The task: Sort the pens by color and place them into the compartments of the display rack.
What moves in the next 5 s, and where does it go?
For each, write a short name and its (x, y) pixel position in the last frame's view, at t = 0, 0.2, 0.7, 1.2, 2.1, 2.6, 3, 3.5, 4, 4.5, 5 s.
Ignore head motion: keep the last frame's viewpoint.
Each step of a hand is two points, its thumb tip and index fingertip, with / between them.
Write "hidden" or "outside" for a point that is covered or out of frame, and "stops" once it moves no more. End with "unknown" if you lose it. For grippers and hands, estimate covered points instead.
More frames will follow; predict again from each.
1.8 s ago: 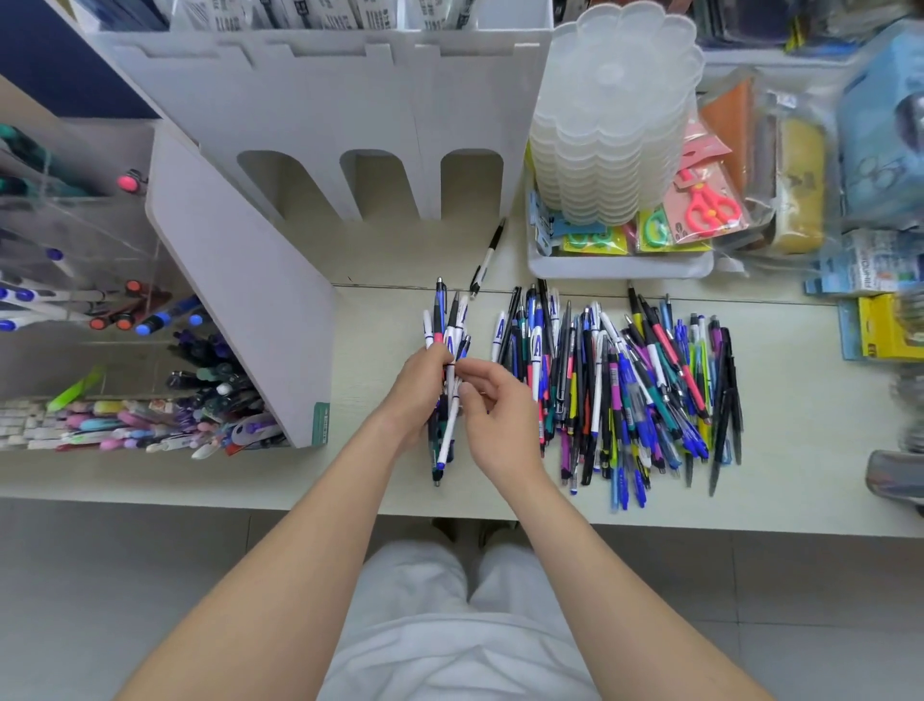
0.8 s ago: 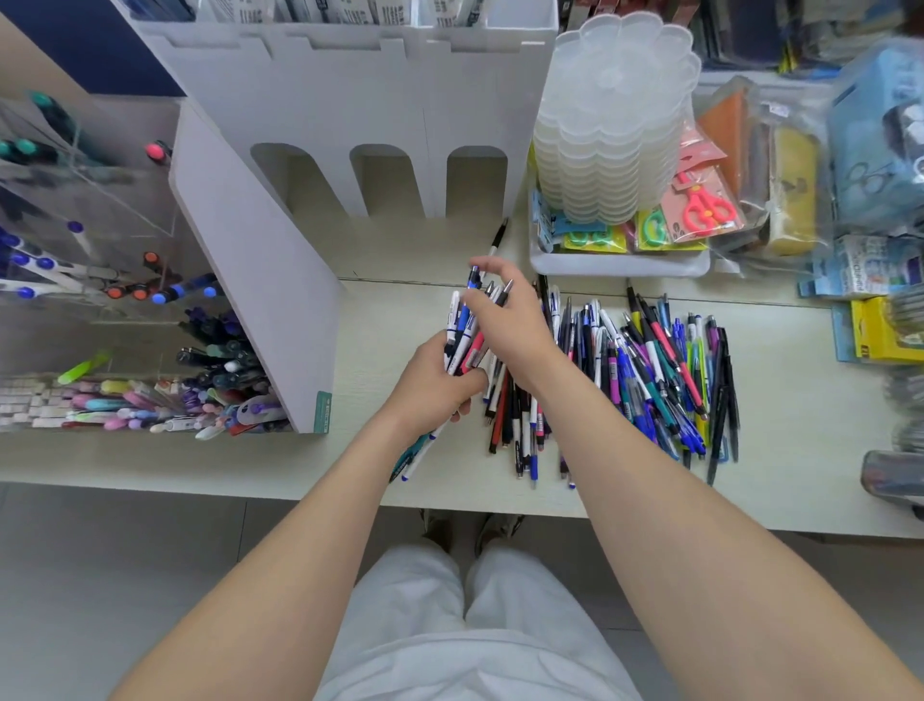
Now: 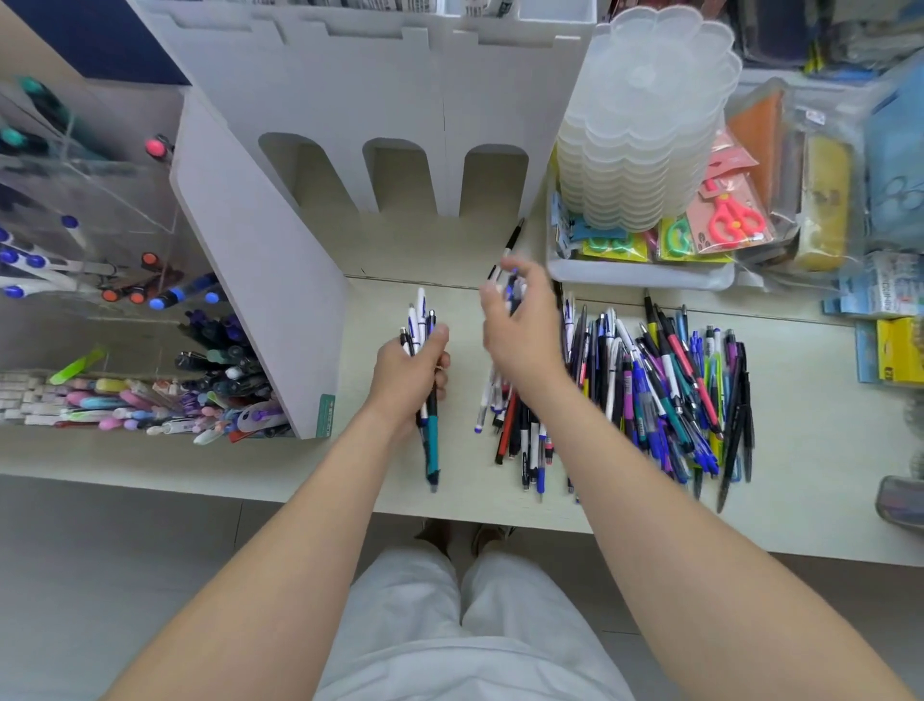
bunch of assorted pens: (424, 383) (430, 373) (454, 370) (425, 343) (462, 323) (410, 351) (407, 362) (465, 423) (315, 469) outside outside
white pen with black grip: (505, 252) (505, 252) (505, 252) (505, 252) (505, 252) (495, 267) (466, 321) hidden hidden hidden hidden
left hand: (444, 331)/(443, 348) (436, 304)/(461, 337) (464, 293)/(493, 310) (433, 293)/(428, 312) (490, 329)/(480, 328) (451, 335)/(428, 335) (439, 318)/(428, 327) (517, 404)/(514, 413) (381, 494)/(376, 459) (2, 522)/outside outside
right hand: (485, 281)/(496, 260) (442, 307)/(457, 300) (473, 293)/(509, 267) (498, 309)/(472, 320) (468, 341)/(445, 344) (513, 282)/(505, 279) (474, 328)/(473, 306) (494, 374)/(500, 341) (342, 373)/(329, 405) outside outside

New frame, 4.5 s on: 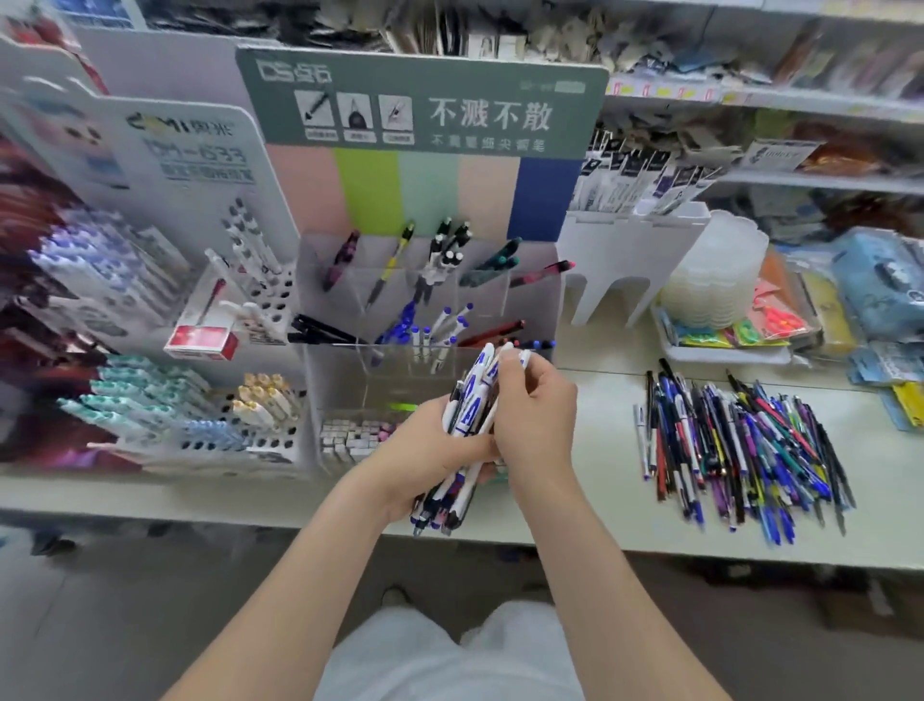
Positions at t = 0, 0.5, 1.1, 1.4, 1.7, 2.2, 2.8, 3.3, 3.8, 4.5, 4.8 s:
bunch of assorted pens: (459, 438) (384, 408) (363, 368) (352, 362) (369, 355) (355, 380) (355, 378) (350, 381) (357, 371) (365, 387) (370, 383)
pair of white and blue pens: hidden (476, 298) (435, 329) (431, 321) hidden hidden hidden hidden hidden hidden hidden
pair of white and blue pens: hidden hidden hidden hidden hidden (388, 326) (396, 314) (471, 263) (436, 321) hidden hidden
pink and black pen: hidden hidden hidden hidden hidden hidden hidden hidden hidden (365, 407) (393, 360)
left hand: (506, 450)/(499, 440) (427, 400)/(406, 400) (401, 353)/(385, 343) (391, 350)/(379, 337) (415, 357)/(411, 351) (399, 390)/(403, 381) (396, 390)/(392, 381) (392, 377)/(377, 368) (397, 362)/(391, 364) (401, 378)/(419, 350) (411, 370)/(427, 337)
right hand: (510, 351)/(489, 383) (479, 280)/(475, 276) (470, 322)/(450, 304) (457, 319)/(446, 286) (416, 297)/(416, 285) (365, 324)/(383, 307) (381, 308)/(400, 291) (467, 267)/(468, 234) (473, 315)/(453, 291) (393, 326)/(391, 340) (422, 312)/(411, 327)

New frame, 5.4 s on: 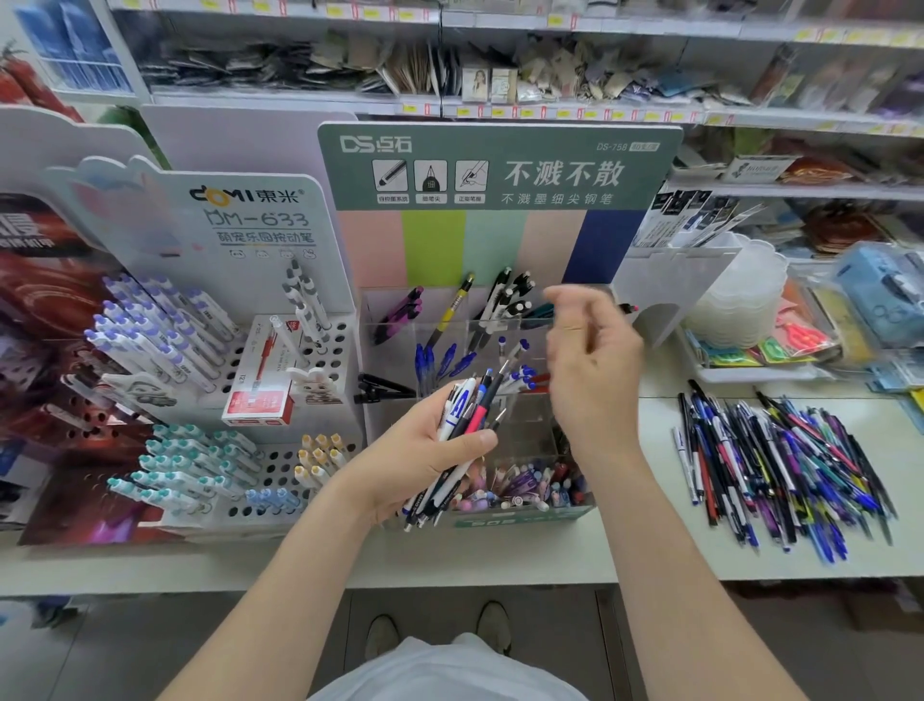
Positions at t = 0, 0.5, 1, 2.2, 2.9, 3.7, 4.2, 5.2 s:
bunch of assorted pens: (453, 445) (448, 442) (434, 420) (433, 401) (423, 396) (435, 434) (449, 442) (488, 414)
pair of white and blue pens: hidden (532, 362) (498, 372) (482, 375) hidden hidden hidden hidden
blue pen: hidden hidden hidden hidden hidden (469, 379) (484, 393) (607, 381)
teal pens: hidden hidden hidden hidden hidden (445, 458) (448, 467) (503, 422)
pink and black pen: (476, 419) (480, 406) (442, 389) (437, 382) (415, 370) (435, 394) (459, 401) (475, 376)
left hand: (495, 436)/(497, 399) (495, 415)/(482, 374) (456, 389)/(452, 387) (468, 385)/(447, 379) (443, 367)/(450, 366) (459, 400)/(475, 413) (492, 422)/(499, 434) (507, 387)/(519, 370)
right hand: (565, 295)/(547, 306) (551, 315)/(541, 341) (527, 380)/(518, 355) (493, 387)/(499, 352) (436, 425)/(468, 410) (452, 398)/(473, 340) (485, 354)/(474, 374) (601, 384)/(606, 361)

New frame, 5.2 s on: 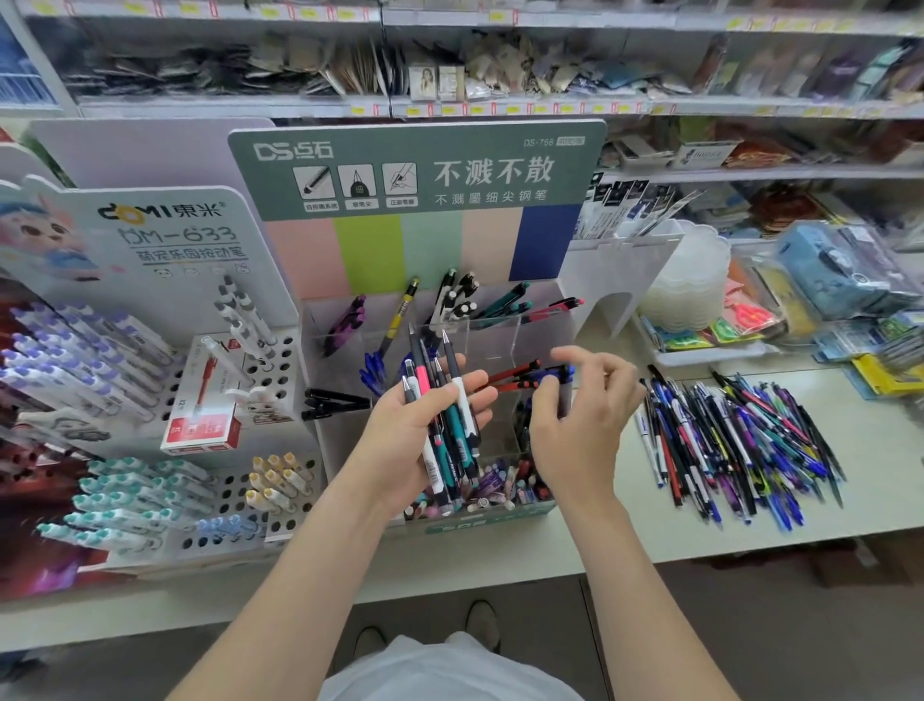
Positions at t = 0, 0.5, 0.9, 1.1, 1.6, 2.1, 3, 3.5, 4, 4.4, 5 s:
bunch of assorted pens: (439, 419) (415, 445) (395, 445) (395, 447) (356, 400) (362, 394) (414, 384) (417, 387) (382, 374) (363, 366) (408, 377)
teal pens: (455, 426) (418, 470) (405, 465) (393, 447) (364, 403) (392, 381) (484, 276) (497, 295) stops
bunch of white and black pens: hidden hidden hidden hidden hidden hidden hidden hidden (410, 399) (428, 385) (432, 371)
pink and black pen: (423, 382) (411, 403) (378, 388) (361, 380) (320, 362) (327, 368) (395, 349) (399, 356) (356, 348) (343, 356) (406, 363)
black pen: hidden hidden hidden hidden hidden hidden (437, 379) (443, 392) (398, 358) hidden hidden
left hand: (456, 391)/(468, 373) (443, 417)/(459, 424) (398, 380)/(438, 402) (372, 366)/(440, 384) (360, 364)/(361, 353) (345, 359)/(354, 348) (411, 349)/(424, 343) (413, 356)/(429, 345) (372, 340)/(382, 332) (355, 349)/(370, 336) (421, 360)/(429, 381)
right hand: (550, 380)/(553, 356) (449, 366)/(448, 356) (414, 352)/(424, 344) (376, 369)/(397, 396) (402, 421)/(393, 418) (440, 381)/(425, 364) (508, 269)/(513, 264) (507, 284)/(505, 268) (424, 398)/(418, 405) (468, 376)/(466, 367) (450, 326)/(443, 322)

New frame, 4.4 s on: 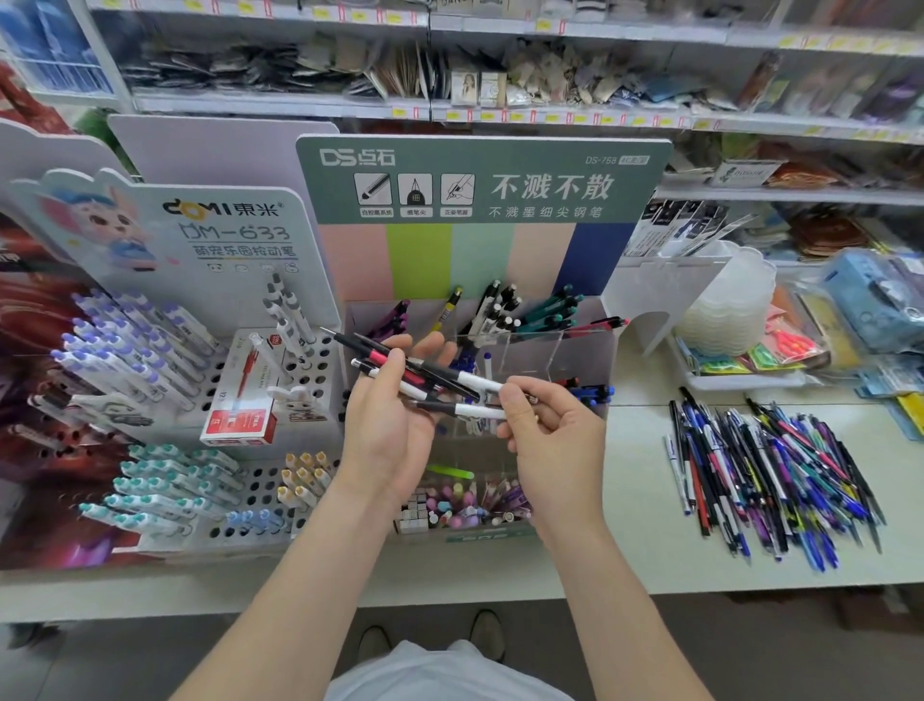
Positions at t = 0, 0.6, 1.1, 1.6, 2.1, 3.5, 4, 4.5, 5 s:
bunch of assorted pens: (404, 373) (451, 388) (441, 385) (403, 349) (420, 338) (436, 301) (426, 306) hidden hidden
bunch of white and black pens: (469, 397) (480, 385) (470, 414) (507, 311) (497, 265) (488, 307) stops
pink and black pen: (385, 361) (450, 373) (437, 377) (402, 349) (418, 337) (431, 305) (422, 296) (589, 292) (585, 328)
black pen: hidden hidden hidden hidden (436, 325) (447, 298) (430, 311) (508, 344) (532, 313)
left hand: (397, 355)/(413, 343) (466, 372)/(470, 393) (472, 357)/(482, 384) (415, 340)/(444, 345) (440, 329)/(447, 339) (460, 299)/(453, 319) (415, 307)/(445, 299) (490, 357)/(507, 351) (522, 320)/(532, 306)
right hand: (511, 391)/(509, 382) (501, 341)/(494, 337) (473, 361)/(466, 367) (552, 266)/(542, 272) (518, 222)/(513, 217) (524, 313)/(502, 263) (511, 288)/(501, 271) (637, 269)/(601, 268) (623, 321)/(606, 304)

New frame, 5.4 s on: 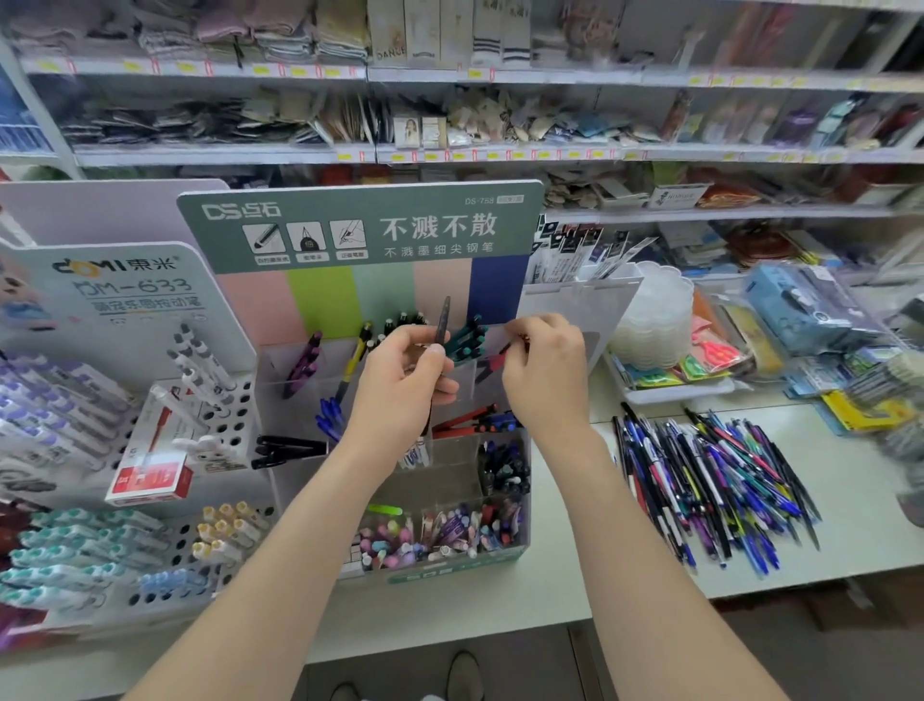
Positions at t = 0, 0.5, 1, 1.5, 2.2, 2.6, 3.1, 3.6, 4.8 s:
black pen: (439, 340) (445, 350) (289, 441) hidden hidden hidden hidden hidden hidden
handful of mixed pens: hidden hidden hidden hidden (644, 477) (644, 477) (646, 476) (622, 484) (657, 517)
left hand: (430, 346)/(439, 330) (440, 345)/(431, 344) (228, 424)/(249, 412) (313, 413)/(323, 407) (634, 542)/(621, 522) (643, 519)/(606, 495) (638, 488)/(614, 466) (653, 472)/(608, 477) (657, 496)/(656, 498)
right hand: (524, 341)/(509, 326) (482, 374)/(480, 360) (309, 416)/(314, 418) (391, 471)/(361, 455) (682, 532)/(676, 543) (703, 494)/(696, 494) (673, 505)/(672, 485) (656, 538)/(638, 508) (685, 519)/(666, 547)

